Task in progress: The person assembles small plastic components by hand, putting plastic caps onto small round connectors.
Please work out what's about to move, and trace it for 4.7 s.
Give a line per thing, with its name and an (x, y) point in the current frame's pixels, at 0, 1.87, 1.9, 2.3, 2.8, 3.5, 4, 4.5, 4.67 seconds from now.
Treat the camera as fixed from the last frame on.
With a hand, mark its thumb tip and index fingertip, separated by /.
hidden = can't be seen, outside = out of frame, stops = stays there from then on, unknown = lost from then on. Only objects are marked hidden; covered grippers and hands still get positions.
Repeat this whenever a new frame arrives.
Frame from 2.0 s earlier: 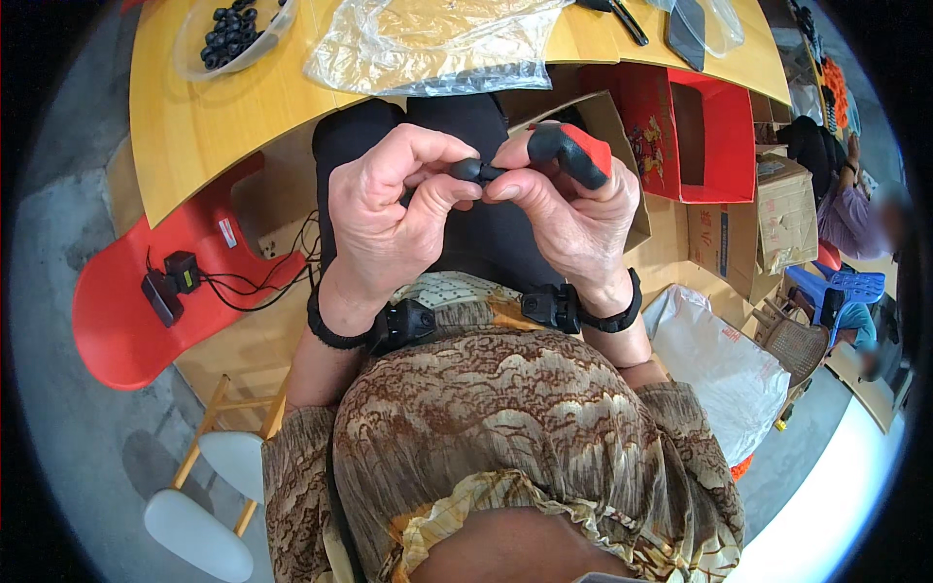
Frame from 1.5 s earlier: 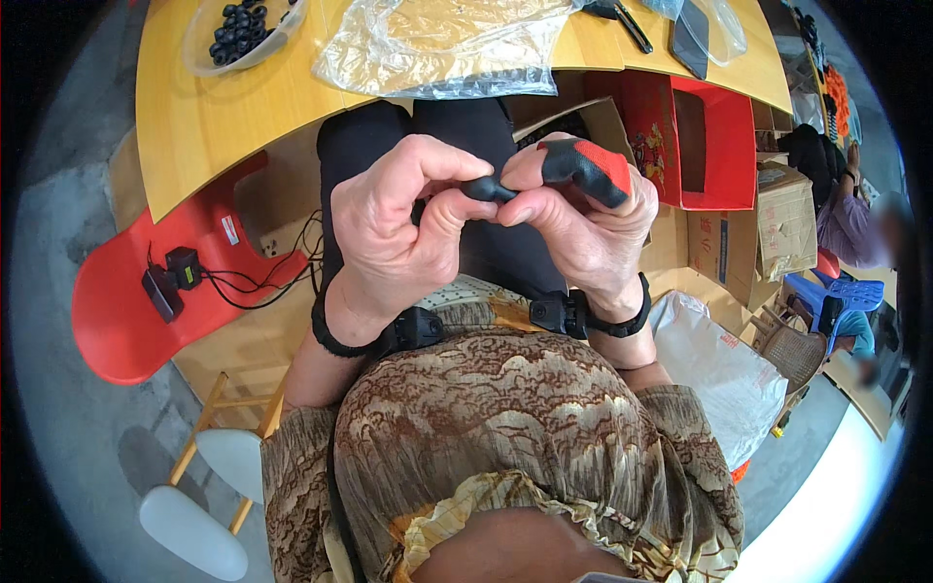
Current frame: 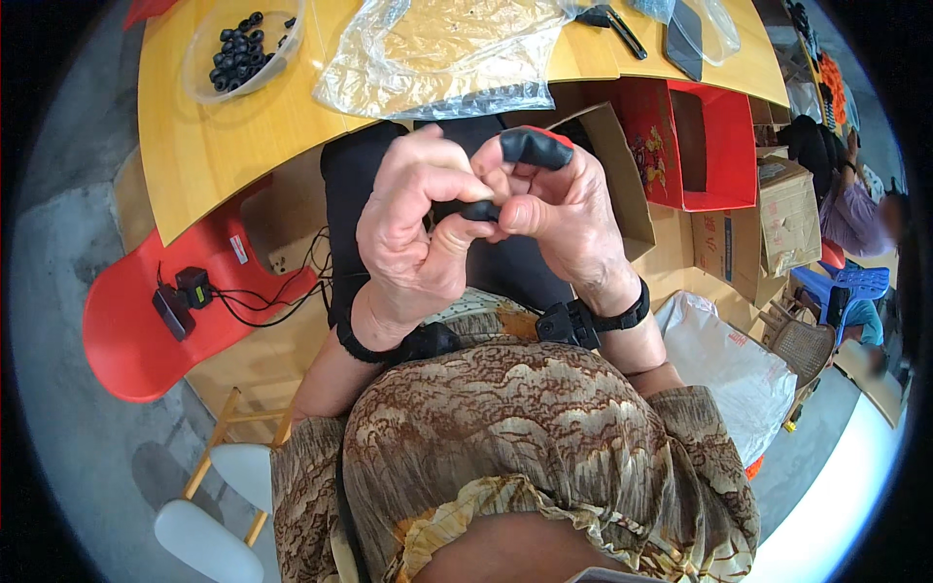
black round plastic connector: (477, 210) (451, 174) (449, 173) (414, 172) (415, 208) (407, 210) stops
small black cylindrical plastic cap: (496, 213) (471, 174) (470, 173) (431, 171) (429, 199) stops
left hand: (496, 205)/(477, 193) (458, 166)/(464, 157) (458, 167)/(461, 159) (430, 172)/(426, 168) (428, 216)/(409, 194) (429, 228)/(410, 199) (427, 224)/(404, 202) stops
right hand: (488, 209)/(482, 172) (475, 162)/(458, 141) (474, 165)/(464, 143) (441, 170)/(440, 165) (433, 197)/(421, 186) (443, 205)/(434, 190) (440, 210)/(439, 196) (436, 213)/(429, 198) (432, 221)/(428, 196)

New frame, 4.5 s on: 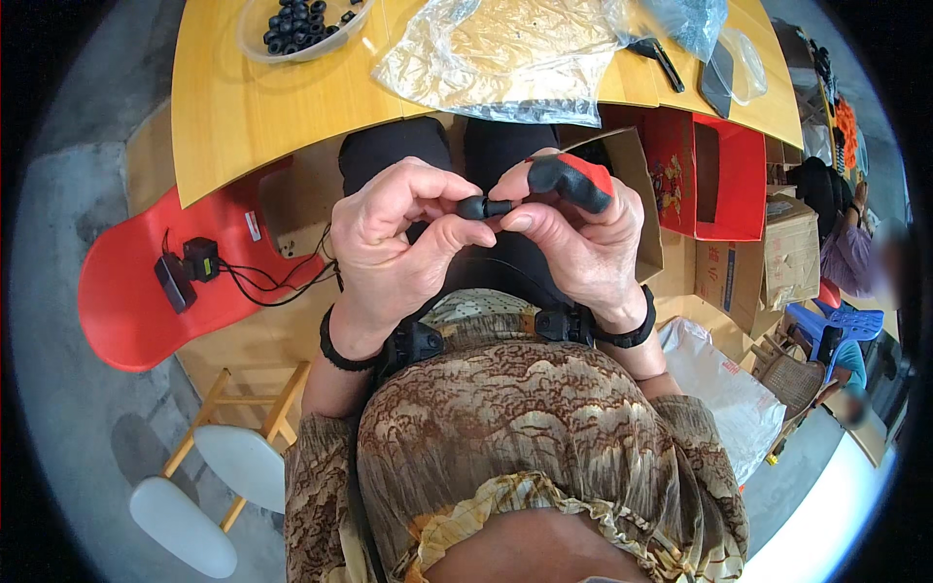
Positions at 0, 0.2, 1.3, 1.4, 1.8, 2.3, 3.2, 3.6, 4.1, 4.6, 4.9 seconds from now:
black round plastic connector: (471, 207) (469, 205) (472, 204) (472, 205) (466, 207) (463, 210) (461, 201) (456, 181) (469, 160) (481, 142) (475, 147)
small black cylindrical plastic cap: (499, 207) (498, 205) (495, 205) (495, 209) (487, 211) (480, 212) hidden hidden hidden hidden hidden
left hand: (492, 225)/(467, 195) (490, 221)/(464, 194) (489, 215)/(467, 194) (490, 215)/(468, 194) (482, 209)/(464, 192) (474, 209)/(457, 194) (473, 199)/(456, 187) (497, 199)/(482, 161) (533, 140)/(518, 92) (504, 147)/(508, 130) (504, 148)/(494, 139)
right hand: (505, 212)/(502, 197) (499, 220)/(498, 195) (500, 209)/(512, 194) (498, 213)/(512, 196) (486, 226)/(495, 205) (481, 217)/(493, 207) (470, 197)/(452, 201) (471, 182)/(451, 190) (490, 156)/(483, 156) (500, 134)/(466, 153) (498, 143)/(459, 153)

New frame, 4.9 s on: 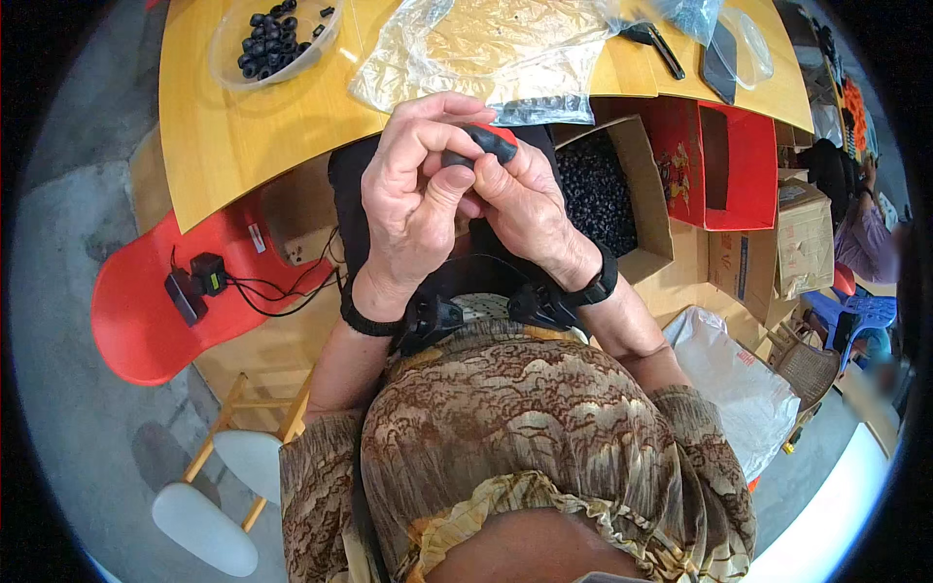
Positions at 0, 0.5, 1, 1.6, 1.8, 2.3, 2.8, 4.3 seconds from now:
black round plastic connector: (455, 160) (453, 166) (451, 170) (467, 157) (473, 153) (486, 143) (482, 178) (448, 184)
left hand: (484, 160)/(476, 150) (477, 168)/(477, 153) (473, 179)/(475, 156) (555, 160)/(545, 121) (534, 134)/(535, 108) (504, 146)/(502, 121) (493, 179)/(496, 165) (454, 186)/(459, 181)
right hand: (479, 155)/(441, 167) (480, 160)/(440, 167) (481, 171)/(444, 176) (507, 184)/(483, 180) (500, 161)/(479, 170) (530, 125)/(466, 146) (522, 172)/(466, 165) (458, 185)/(461, 189)

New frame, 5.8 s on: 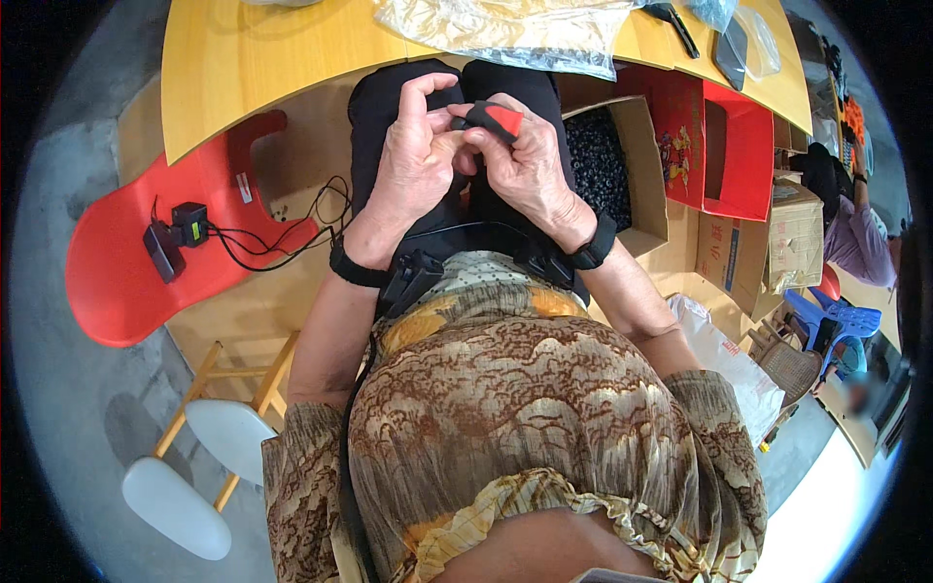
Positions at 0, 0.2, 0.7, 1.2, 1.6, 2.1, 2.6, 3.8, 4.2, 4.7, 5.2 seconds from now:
black round plastic connector: (458, 124) (449, 118) (376, 68) (377, 49) (384, 50) hidden hidden (355, 33) (403, 79) (488, 135) (510, 146)
left hand: (466, 128)/(453, 86) (461, 125)/(448, 91) (373, 73)/(381, 58) (373, 58)/(370, 42) (381, 58)/(375, 42) (381, 57)/(380, 50) (377, 66)/(381, 56) (363, 41)/(366, 33) (398, 70)/(425, 63) (507, 152)/(513, 128) (515, 147)/(522, 130)
right hand: (466, 131)/(458, 119) (462, 121)/(456, 117) (393, 66)/(395, 59) (387, 62)/(387, 35) (390, 62)/(396, 33) (363, 48)/(398, 44) (363, 55)/(399, 51) (379, 15)/(382, 15) (425, 100)/(425, 69) (514, 146)/(552, 122) (535, 154)/(557, 135)

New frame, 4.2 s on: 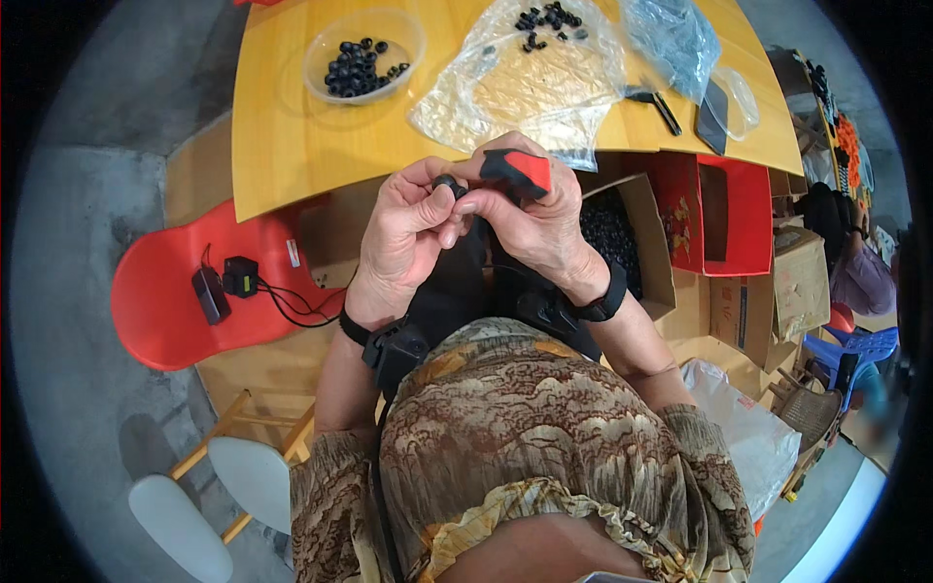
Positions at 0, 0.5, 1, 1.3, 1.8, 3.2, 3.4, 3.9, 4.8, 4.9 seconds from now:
black round plastic connector: (445, 185) (503, 229) (519, 237) (521, 239) (521, 247) (521, 250) (522, 254) (526, 265) (528, 253) (529, 249)
small black cylindrical plastic cap: hidden (526, 233) (536, 234) (545, 239) (548, 247) (542, 256) (543, 262) (542, 269) (537, 257) (535, 254)
left hand: (441, 179)/(460, 173) (516, 241)/(521, 223) (522, 237)/(527, 224) (526, 244)/(525, 227) (528, 253)/(527, 235) (525, 249)/(521, 243) (530, 250)/(525, 243) (533, 259)/(526, 251) (545, 249)/(534, 238) (548, 248)/(535, 234)
right hand: (460, 201)/(460, 180) (522, 236)/(546, 219) (537, 241)/(551, 226) (545, 243)/(548, 228) (547, 254)/(551, 238) (541, 264)/(552, 255) (538, 269)/(553, 259) (535, 280)/(550, 266) (526, 259)/(533, 232) (527, 261)/(523, 236)

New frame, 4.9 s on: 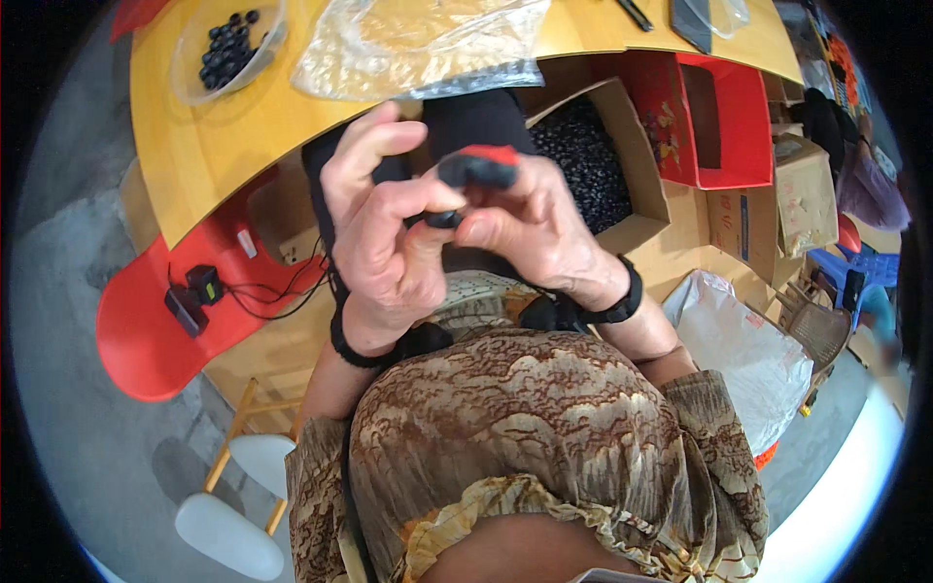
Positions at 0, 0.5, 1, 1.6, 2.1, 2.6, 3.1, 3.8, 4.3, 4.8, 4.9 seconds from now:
black round plastic connector: (442, 219) (448, 201) hidden hidden hidden hidden hidden hidden hidden hidden hidden
left hand: (465, 213)/(450, 194) (523, 256)/(497, 126) (507, 106)/(510, 94) unknown
right hand: (448, 229)/(435, 199) (433, 241)/(434, 210) (464, 156)/(457, 157) (582, 148)/(587, 116) (475, 50)/(476, 10) outside outside outside outside outside outside

